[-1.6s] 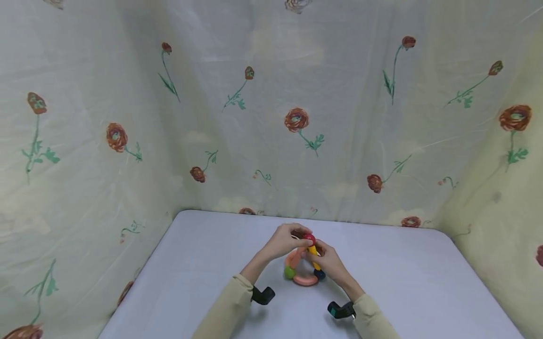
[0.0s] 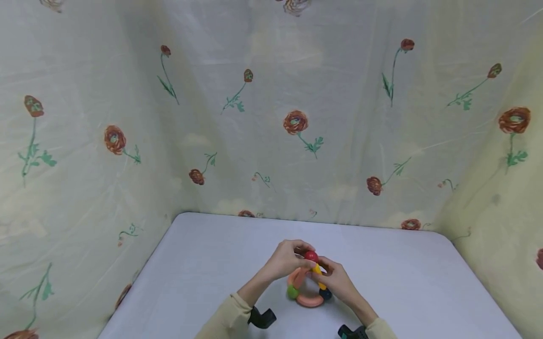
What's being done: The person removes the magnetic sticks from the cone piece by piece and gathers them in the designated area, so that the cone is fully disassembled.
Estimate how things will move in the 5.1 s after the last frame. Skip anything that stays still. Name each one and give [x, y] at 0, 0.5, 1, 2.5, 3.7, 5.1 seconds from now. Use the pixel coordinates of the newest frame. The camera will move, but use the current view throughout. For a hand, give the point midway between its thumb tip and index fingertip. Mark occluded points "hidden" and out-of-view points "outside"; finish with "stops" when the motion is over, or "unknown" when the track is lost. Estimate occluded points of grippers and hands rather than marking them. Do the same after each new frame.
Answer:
red ball: [311, 257] [310, 256] [311, 256] [292, 236] stops
straight pink stick: [300, 278] [300, 278] [300, 278] [300, 278] [300, 278] [288, 273]
left hand: [318, 252] [318, 252] [317, 250] [299, 232] [295, 233] [293, 257]

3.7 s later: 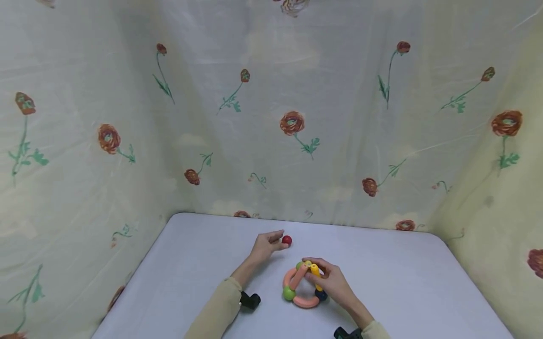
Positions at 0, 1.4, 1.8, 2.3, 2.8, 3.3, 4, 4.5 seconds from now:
straight pink stick: [298, 278] [283, 274] [271, 281] [269, 286] stops
straight yellow-green stick: [305, 265] [307, 265] [308, 264] [308, 265] [309, 265] [307, 265] [304, 278] [305, 289]
straight orange-yellow stick: [316, 277] [317, 275] [318, 275] [319, 275] [320, 275] [323, 274] [331, 276] [333, 276]
left hand: [291, 233] [289, 258] [272, 267] [270, 275] [285, 261] [313, 259] [311, 271] [311, 279]
right hand: [306, 259] [308, 257] [309, 257] [309, 257] [310, 257] [317, 257] [327, 262] [329, 263]

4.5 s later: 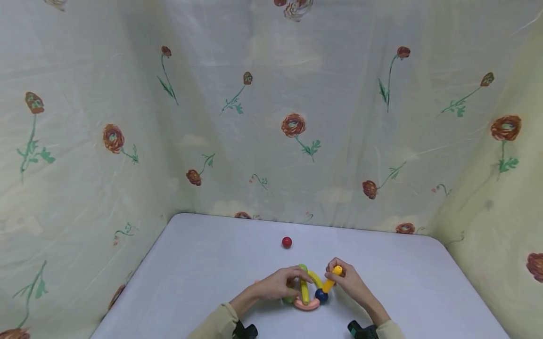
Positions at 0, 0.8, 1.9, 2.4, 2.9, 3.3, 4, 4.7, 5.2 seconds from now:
straight pink stick: [267, 287] [267, 287] [267, 287] [271, 289] [272, 289] [271, 289] [263, 259] [259, 252] [258, 253]
straight orange-yellow stick: [333, 278] [344, 302] [338, 304] stops
left hand: [310, 280] [309, 275] [292, 266] [280, 280] [281, 281] [281, 282] [271, 254] [268, 247] [276, 244]
right hand: [329, 265] [341, 287] [317, 278] stops

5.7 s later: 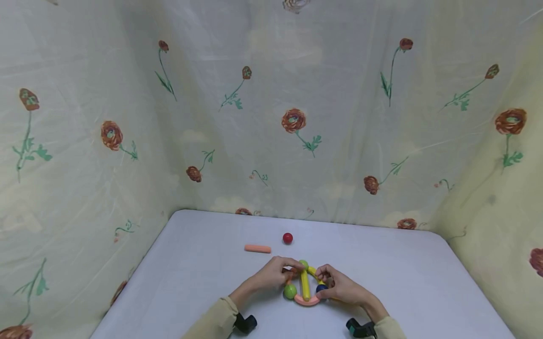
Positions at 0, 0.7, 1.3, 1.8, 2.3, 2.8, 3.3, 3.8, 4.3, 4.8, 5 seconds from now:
straight yellow-green stick: [305, 284] [308, 284] [307, 281] [306, 285] [306, 285] [307, 284] [306, 280] [306, 276] [307, 274] [281, 262] [264, 257]
left hand: [300, 265] [313, 273] [312, 272] [310, 270] [311, 272] [311, 275] [310, 272] [311, 268] [311, 268] [288, 257] [270, 253]

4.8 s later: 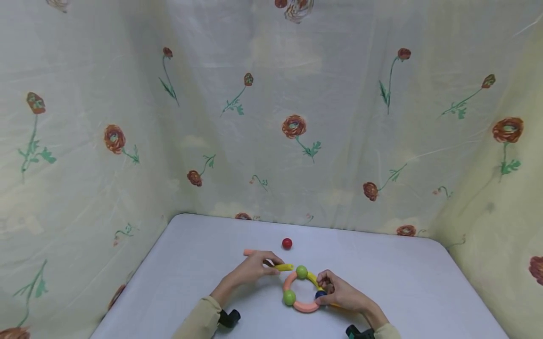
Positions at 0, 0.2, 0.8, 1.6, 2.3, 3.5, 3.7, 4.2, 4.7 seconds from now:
straight yellow-green stick: [280, 267] [263, 262] [256, 269] stops
straight orange-yellow stick: [338, 306] [338, 306] [338, 306] [344, 305] [342, 299] [368, 265] stops
green ball: [289, 298] [289, 298] [289, 298] [289, 298] [289, 298] [289, 298] [289, 298] [297, 306] [315, 307]
green ball: [301, 272] [301, 272] [301, 272] [301, 272] [301, 272] [301, 272] [301, 272] [288, 276] [285, 288]
dark blue ball: [321, 296] [321, 296] [321, 296] [321, 296] [321, 296] [321, 296] [321, 296] [317, 284] [309, 276]
curved pink stick: [305, 308] [305, 308] [305, 308] [305, 308] [305, 308] [305, 308] [305, 308] [314, 301] [320, 292]
curved pink stick: [289, 281] [289, 281] [289, 281] [289, 281] [289, 281] [289, 281] [289, 281] [283, 294] [296, 308]
curved yellow stick: [315, 280] [315, 280] [315, 280] [315, 280] [315, 280] [315, 280] [315, 280] [304, 274] [295, 277]
left hand: [288, 263] [269, 258] [267, 258] [303, 282] [305, 282] [300, 260] [307, 260] [295, 266] [296, 280]
right hand: [319, 282] [319, 282] [319, 281] [332, 291] [336, 289] [334, 268] [324, 283] [319, 276] [315, 269]

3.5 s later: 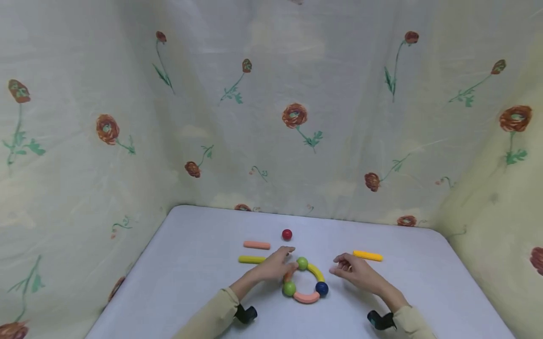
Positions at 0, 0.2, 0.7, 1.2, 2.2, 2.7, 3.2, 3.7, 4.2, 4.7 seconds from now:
green ball: [289, 289] [289, 289] [298, 297] [315, 297] [316, 297] [316, 297] [315, 296] [316, 297] stops
green ball: [302, 263] [302, 263] [289, 267] [286, 279] stops
dark blue ball: [322, 288] [322, 288] [318, 275] [309, 266] stops
curved pink stick: [306, 299] [306, 299] [315, 292] [320, 282] [322, 283] [337, 284] [361, 288] stops
curved pink stick: [289, 272] [289, 272] [284, 285] [297, 299] stops
curved yellow stick: [316, 271] [316, 271] [304, 265] [295, 268] stops
left hand: [301, 251] [308, 251] [295, 257] [296, 271] [301, 273] stops
right hand: [334, 259] [325, 274] [319, 267] [316, 260] [322, 268] [336, 268] [359, 272] [329, 274] [315, 286] [320, 285]

